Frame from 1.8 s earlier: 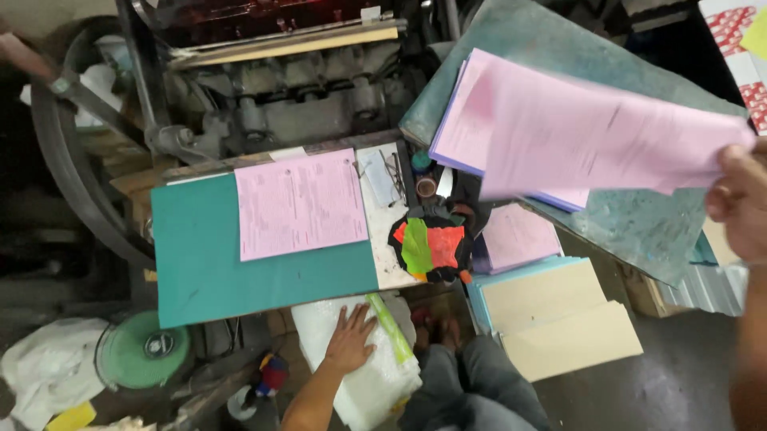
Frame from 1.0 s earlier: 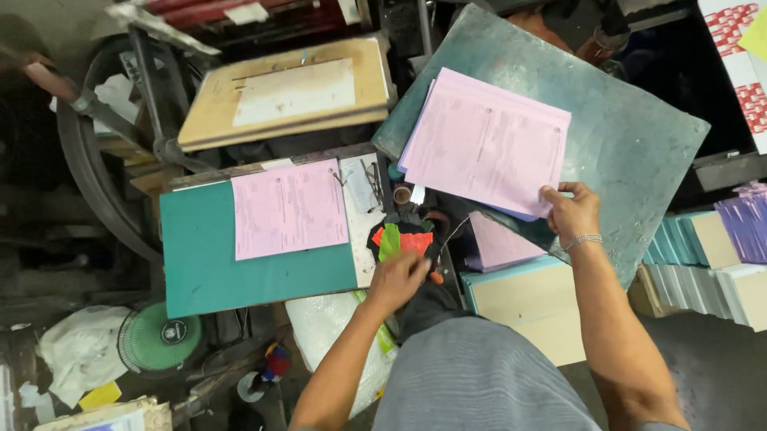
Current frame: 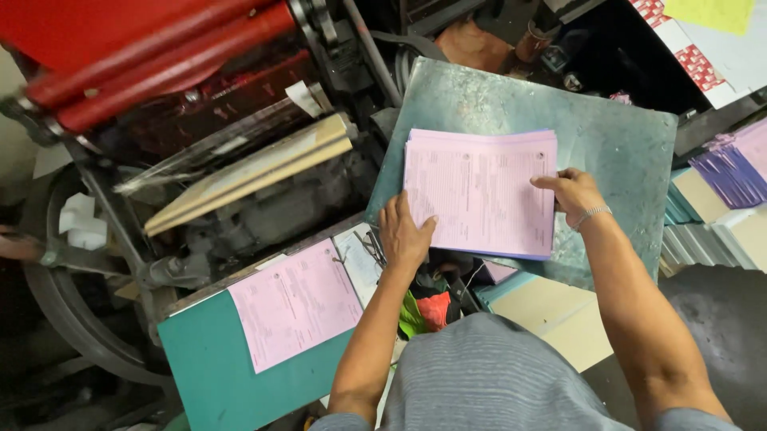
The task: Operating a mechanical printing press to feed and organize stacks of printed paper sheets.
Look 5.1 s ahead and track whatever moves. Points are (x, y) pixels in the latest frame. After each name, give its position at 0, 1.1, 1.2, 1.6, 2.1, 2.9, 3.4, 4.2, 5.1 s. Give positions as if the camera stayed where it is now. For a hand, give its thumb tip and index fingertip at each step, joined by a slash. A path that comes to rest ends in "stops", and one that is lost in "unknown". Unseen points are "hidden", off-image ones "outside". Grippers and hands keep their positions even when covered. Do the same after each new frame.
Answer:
stack of pink and purple printed sheets: (479, 194) (489, 201) (503, 199) (490, 207) (494, 217) (533, 133) (499, 165) (488, 166) (483, 163)
left hand: (434, 221)/(402, 192) (433, 194)/(434, 180) (443, 198)/(446, 173) (429, 204)/(434, 185) (441, 208)/(434, 185) (428, 205)/(417, 160) (435, 198)/(406, 138) (425, 183)/(408, 146) (413, 194)/(394, 167)
right hand: (534, 183)/(545, 180) (533, 192)/(532, 162) (542, 174)/(548, 153) (535, 181)/(544, 156) (531, 205)/(542, 204) (566, 204)/(576, 180) (549, 199)/(586, 154) (531, 196)/(552, 167) (528, 191)/(538, 167)

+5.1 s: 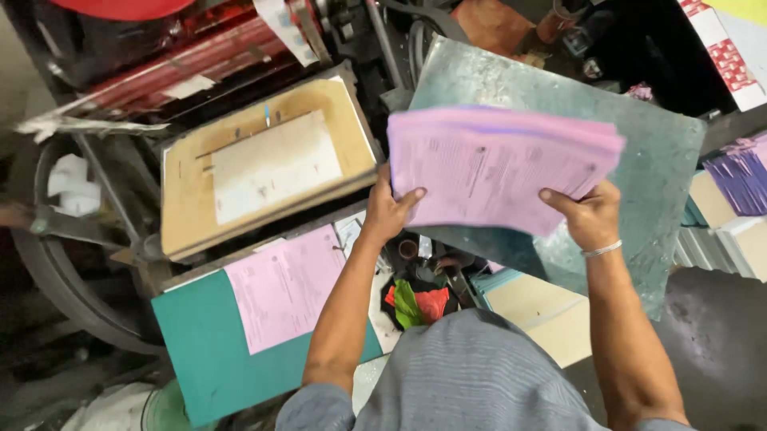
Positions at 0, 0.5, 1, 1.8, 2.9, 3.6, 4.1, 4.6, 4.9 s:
stack of pink and purple printed sheets: (497, 168) (448, 204) (475, 221) (538, 144) (533, 175) (515, 173) (491, 175) (476, 210) (483, 213)
left hand: (420, 193)/(401, 164) (414, 197)/(417, 190) (415, 199)/(420, 182) (429, 176)/(431, 172) (452, 183)/(463, 151) (444, 183)/(432, 156) (422, 190)/(408, 162) (430, 199)/(434, 169) (436, 203)/(425, 178)
right hand: (541, 196)/(553, 172) (508, 219)/(499, 181) (532, 200)/(541, 196) (585, 196)/(586, 179) (590, 202)/(616, 156) (557, 193)/(574, 170) (542, 168)/(546, 155) (536, 182)/(534, 161) (535, 201)/(546, 217)

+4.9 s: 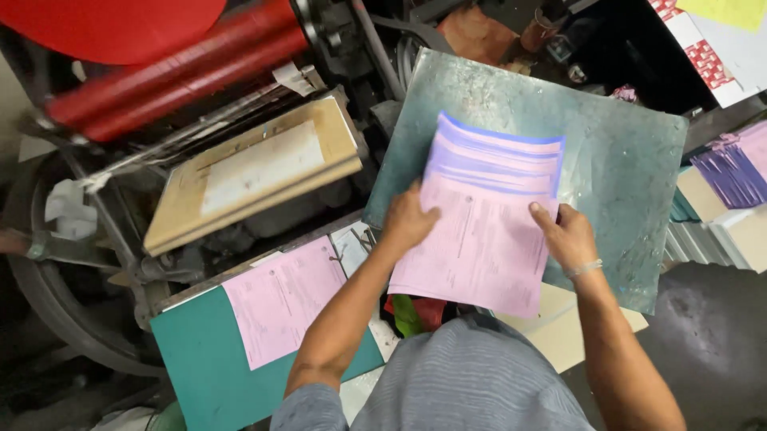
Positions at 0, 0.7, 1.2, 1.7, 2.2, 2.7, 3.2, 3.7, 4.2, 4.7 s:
stack of pink and purple printed sheets: (482, 218) (520, 175) (510, 182) (512, 190) (507, 173) (507, 194) (455, 214) (468, 220) (518, 170) (513, 185)
left hand: (435, 209)/(423, 186) (428, 199)/(430, 193) (437, 201)/(418, 148) (436, 202)/(443, 165) (443, 189)/(432, 161) (436, 201)/(424, 169) (420, 207)/(423, 195) (418, 213)/(422, 203) (425, 193)/(426, 182) (432, 206)/(422, 156)
right hand: (533, 205)/(545, 220) (573, 207)/(575, 196) (552, 215)/(583, 183) (570, 209)/(587, 157) (554, 188)/(579, 170) (552, 206)/(569, 171) (525, 216)/(506, 187) (529, 210)/(529, 188) (572, 202)/(571, 191) (571, 204)/(587, 181)

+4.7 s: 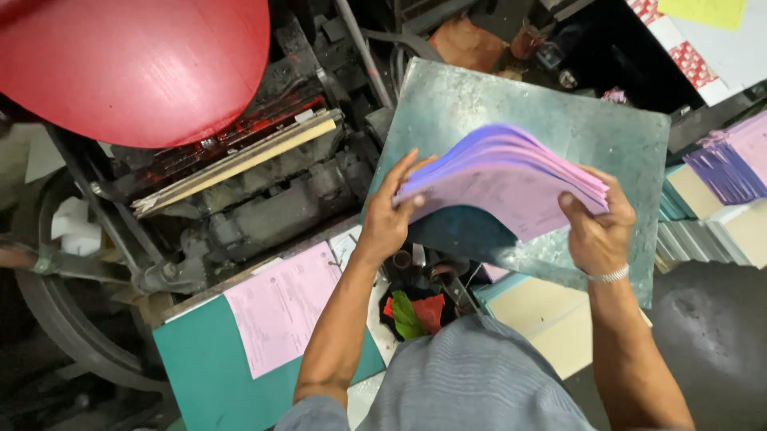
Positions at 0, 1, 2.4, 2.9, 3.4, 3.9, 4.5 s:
stack of pink and purple printed sheets: (506, 177) (503, 193) (475, 205) (471, 216) (473, 204) (464, 168) (449, 162)
white plastic cushion with green stripe: (363, 397) (363, 397) (363, 397) (363, 397) (363, 397) (363, 397) (379, 412)
left hand: (426, 199)/(417, 150) (432, 199)/(420, 169) (454, 140)/(463, 134) (485, 137)/(471, 109) (470, 125)/(454, 89) (319, 352)/(302, 345) (392, 416)/(370, 424)
right hand: (562, 195)/(578, 173) (550, 207)/(577, 179) (531, 206)/(540, 196) (532, 208)/(543, 199) (531, 201)/(541, 190) (522, 155)/(533, 141) (518, 192)/(525, 171)

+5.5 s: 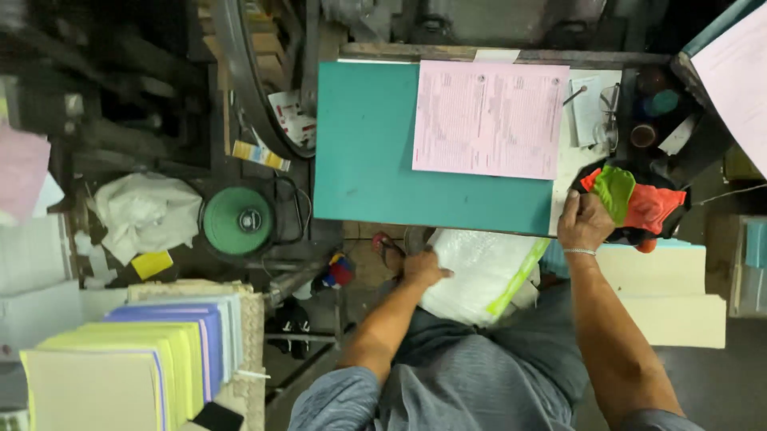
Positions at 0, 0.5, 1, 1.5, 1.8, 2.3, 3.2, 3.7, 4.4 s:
white plastic cushion with green stripe: (479, 273) (476, 260) (477, 255) (484, 300) stops
left hand: (452, 274)/(429, 257) (451, 273)/(438, 265) (451, 266)/(450, 228) (461, 283)/(450, 227) (459, 267)/(454, 213) (490, 286)/(466, 261) (669, 333)/(668, 313) outside outside
right hand: (574, 190)/(575, 209) (560, 187)/(564, 203) (568, 198)/(572, 213) (571, 208)/(575, 221) (579, 249)/(590, 244) outside outside outside outside

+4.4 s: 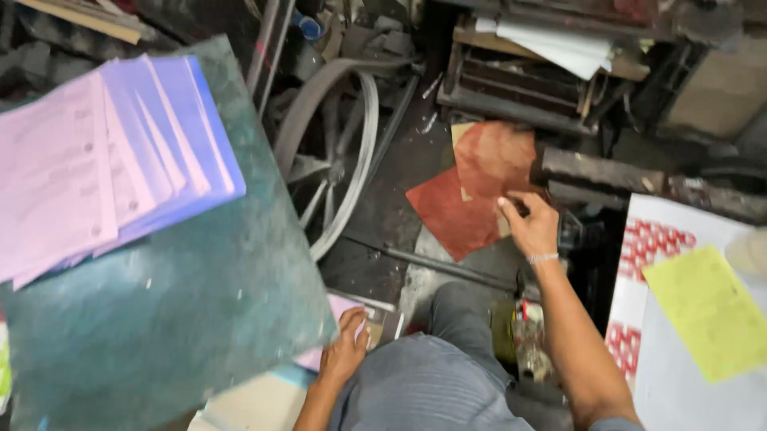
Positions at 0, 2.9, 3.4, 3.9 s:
left hand: (366, 331)/(364, 317) (260, 220)/(268, 198) (227, 111)/(193, 123) (214, 112)/(168, 114)
right hand: (504, 201)/(512, 195) outside unknown

